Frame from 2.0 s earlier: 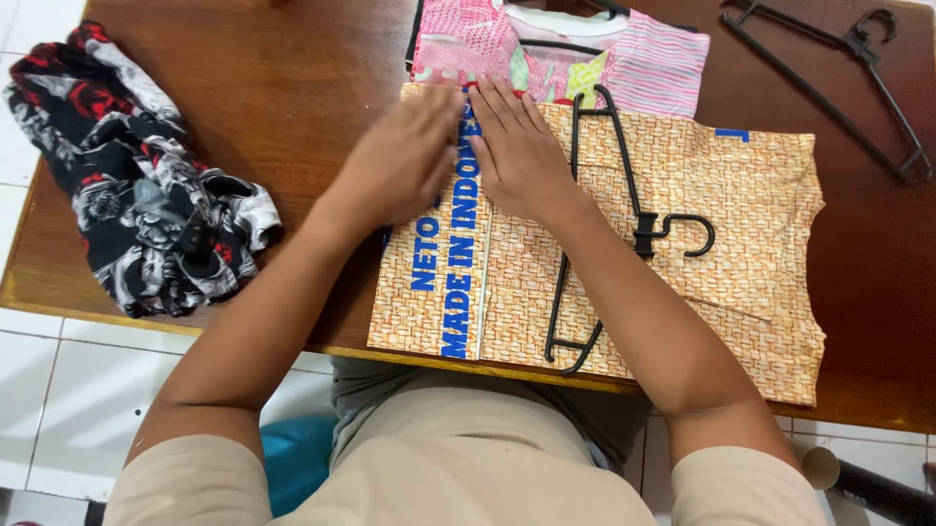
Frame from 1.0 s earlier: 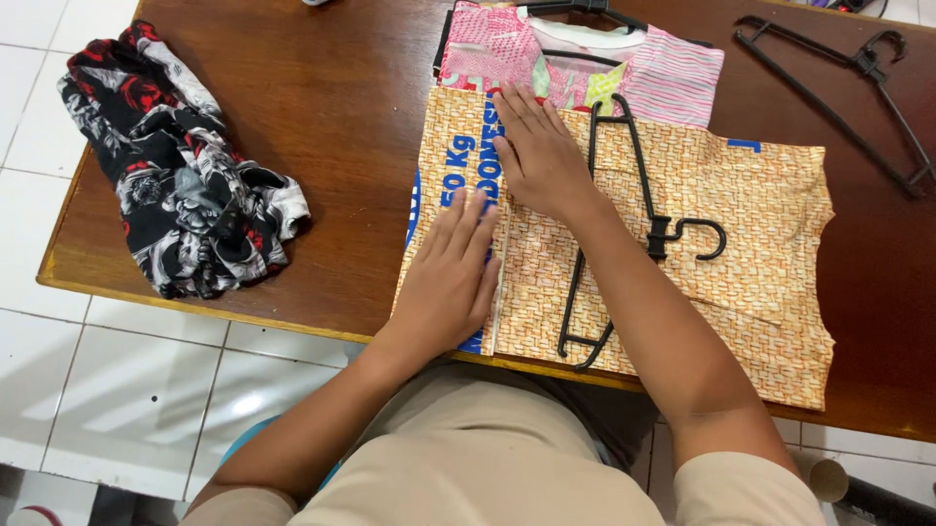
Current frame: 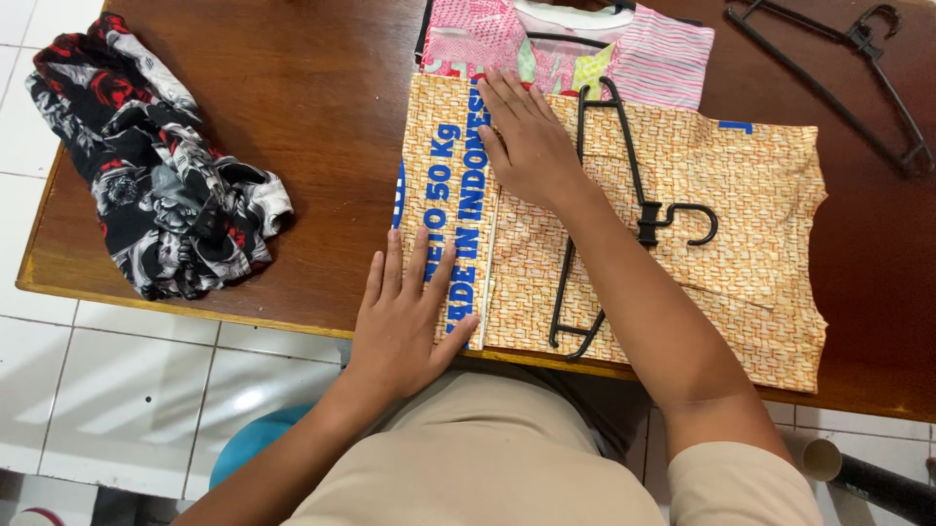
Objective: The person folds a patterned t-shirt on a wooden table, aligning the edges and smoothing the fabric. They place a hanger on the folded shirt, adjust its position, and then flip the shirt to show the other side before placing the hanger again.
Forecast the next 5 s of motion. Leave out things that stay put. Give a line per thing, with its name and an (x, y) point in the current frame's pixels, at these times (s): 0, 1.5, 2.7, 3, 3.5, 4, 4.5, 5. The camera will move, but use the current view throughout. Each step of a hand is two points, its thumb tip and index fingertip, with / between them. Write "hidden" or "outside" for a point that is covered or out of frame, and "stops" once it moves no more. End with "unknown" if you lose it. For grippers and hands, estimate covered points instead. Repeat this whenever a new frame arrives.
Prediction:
left hand: (476, 318)/(453, 244) (493, 247)/(467, 171) (475, 123)/(467, 66) (474, 120)/(465, 65) (473, 120)/(468, 67) (469, 119)/(466, 67) (438, 100)/(435, 67) (431, 101)/(423, 77)
right hand: (482, 127)/(480, 79) (479, 126)/(477, 78) (479, 124)/(477, 75) (479, 125)/(476, 75) (477, 124)/(475, 75) (479, 143)/(474, 93) (534, 207)/(526, 154) (634, 249)/(665, 209)

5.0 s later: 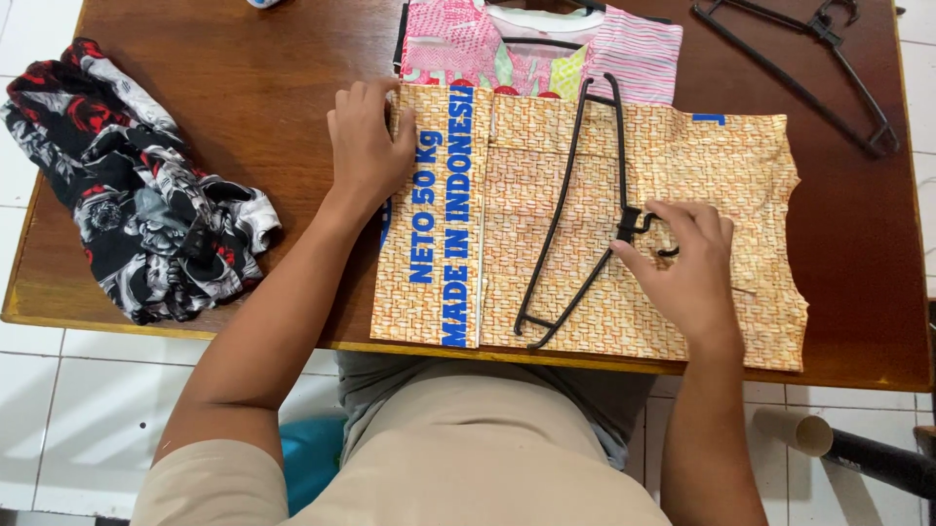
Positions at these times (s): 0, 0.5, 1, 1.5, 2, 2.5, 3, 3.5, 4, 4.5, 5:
tan woven-pattern t-shirt with red and blue logo: (589, 226) (589, 226) (589, 226) (589, 226) (589, 226) (589, 226) (589, 226) (589, 226) (593, 230) (598, 226) (613, 227)
black plastic hanger: (597, 216) (595, 220) (596, 231) (536, 210) (481, 233) (262, 153) (301, 172) stops
left hand: (410, 111)/(401, 88) (408, 107)/(415, 80) (414, 100)/(413, 88) (453, 135)/(474, 134) (440, 225)/(451, 189) (217, 171)/(209, 141) (276, 168)/(255, 164) (418, 106)/(402, 101) (396, 97)/(423, 97) (408, 97)/(422, 92) (393, 99)/(411, 86)
right hand: (616, 246)/(645, 205) (618, 229)/(638, 218) (628, 228)/(646, 249) (579, 212)/(573, 232) (541, 208)/(541, 221) (448, 297)/(452, 271) (410, 360)/(417, 319) (410, 330)/(364, 306) (393, 314)/(400, 307) (425, 315)/(412, 268) (492, 304)/(480, 298)

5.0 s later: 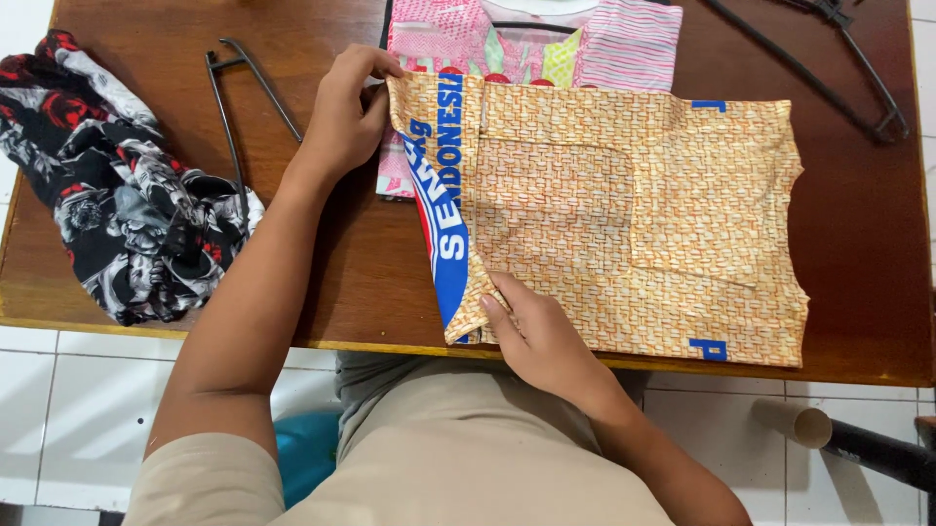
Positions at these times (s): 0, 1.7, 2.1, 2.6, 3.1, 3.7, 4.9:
tan woven-pattern t-shirt with red and blue logo: (607, 221) (655, 205) (653, 215) (663, 224) (730, 202) (533, 186) (517, 204)
right hand: (484, 301)/(472, 294) (763, 304)/(759, 330) (780, 309)/(782, 321) (761, 303)/(778, 311) (859, 281)/(858, 281) (679, 90)/(687, 77) (658, 118)/(680, 79)

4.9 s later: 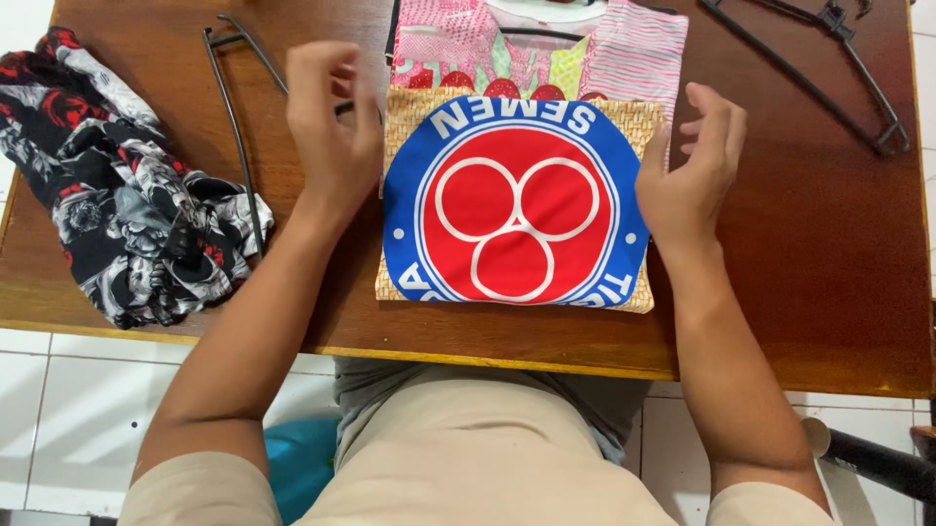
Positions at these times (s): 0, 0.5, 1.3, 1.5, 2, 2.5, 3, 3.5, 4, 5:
black plastic hanger: (282, 139) (282, 139) (282, 139) (282, 139) (282, 139) (271, 132) (477, 134) (562, 159) (543, 144) (480, 268)
left hand: (368, 77)/(367, 59) (476, 169)/(459, 104) (493, 289)/(495, 222) (470, 290)/(467, 227) (344, 252)/(298, 209) (289, 239)/(279, 245) (333, 242)/(342, 235) (433, 134)/(435, 150) (411, 88)/(411, 114) (399, 87)/(397, 110)
right hand: (660, 129)/(683, 90) (571, 172)/(605, 115) (557, 282)/(580, 220) (573, 301)/(595, 242) (605, 320)/(624, 269) (602, 323)/(621, 272) (602, 317)/(698, 248) (565, 214)/(659, 124) (555, 188)/(597, 114) (494, 312)/(517, 241)

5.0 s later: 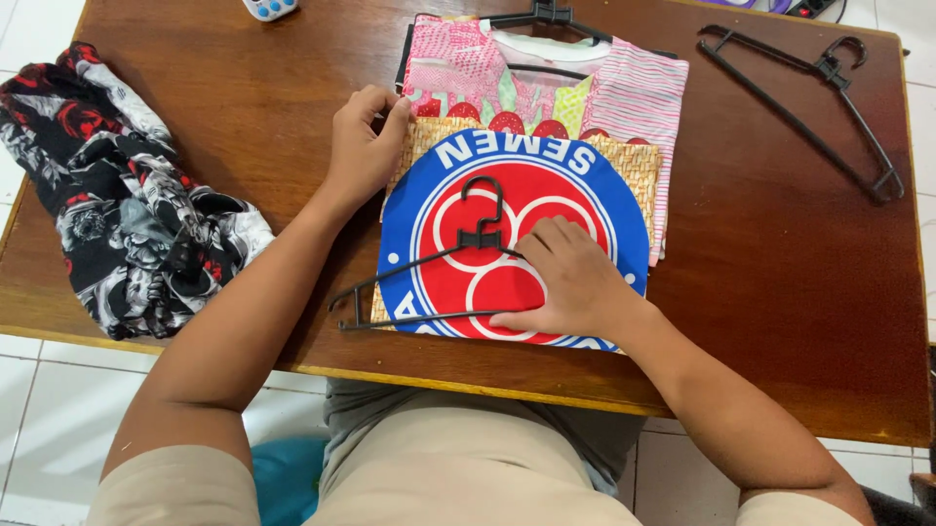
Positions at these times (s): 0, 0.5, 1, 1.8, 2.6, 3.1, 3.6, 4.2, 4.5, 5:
black plastic hanger: (480, 278) (511, 225) (484, 276) (529, 198) (547, 189) (508, 244) (526, 220) (559, 191) (555, 216) (516, 287)
left hand: (407, 100)/(404, 122) (382, 99)/(401, 100) (381, 100)/(402, 102) (381, 105)/(399, 106) (399, 107)/(403, 104) (396, 107)/(404, 108) (389, 110)/(403, 110) stops
right hand: (493, 320)/(517, 251) (508, 267)/(542, 201) (510, 313)/(510, 236) (530, 238)/(564, 171) (540, 229)/(580, 165) (521, 290)/(533, 215) (526, 270)/(559, 199) (547, 241)/(592, 178) (555, 261)/(590, 200) (530, 333)/(543, 262)

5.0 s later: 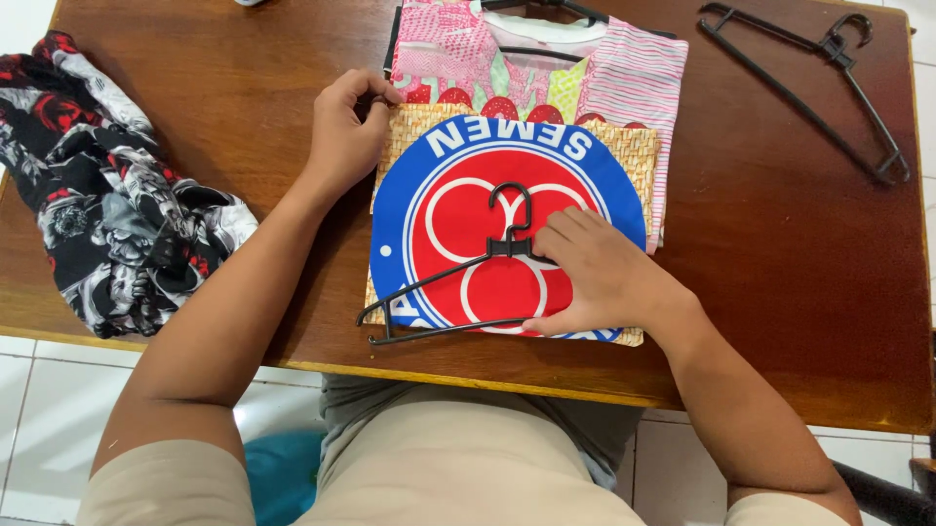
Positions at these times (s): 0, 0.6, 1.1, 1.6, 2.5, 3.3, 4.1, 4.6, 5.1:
black plastic hanger: (512, 285) (557, 210) (523, 281) (573, 174) (532, 208) (618, 133) (586, 164) (546, 194) (582, 144)
left hand: (380, 100)/(395, 103) (377, 105)/(396, 107) (378, 102)/(393, 105) (404, 104)/(402, 103) (402, 104)/(401, 104) (402, 102)/(399, 92) (609, 402)/(650, 351) (610, 401)/(653, 365) (609, 397)/(652, 366)
right hand: (526, 330)/(539, 259) (559, 259)/(594, 196) (538, 329)/(558, 262) (566, 216)/(618, 175) (533, 250)/(571, 190) (607, 167)/(667, 142) (578, 198)/(630, 159) (553, 227)/(589, 169) (571, 187)/(621, 140)

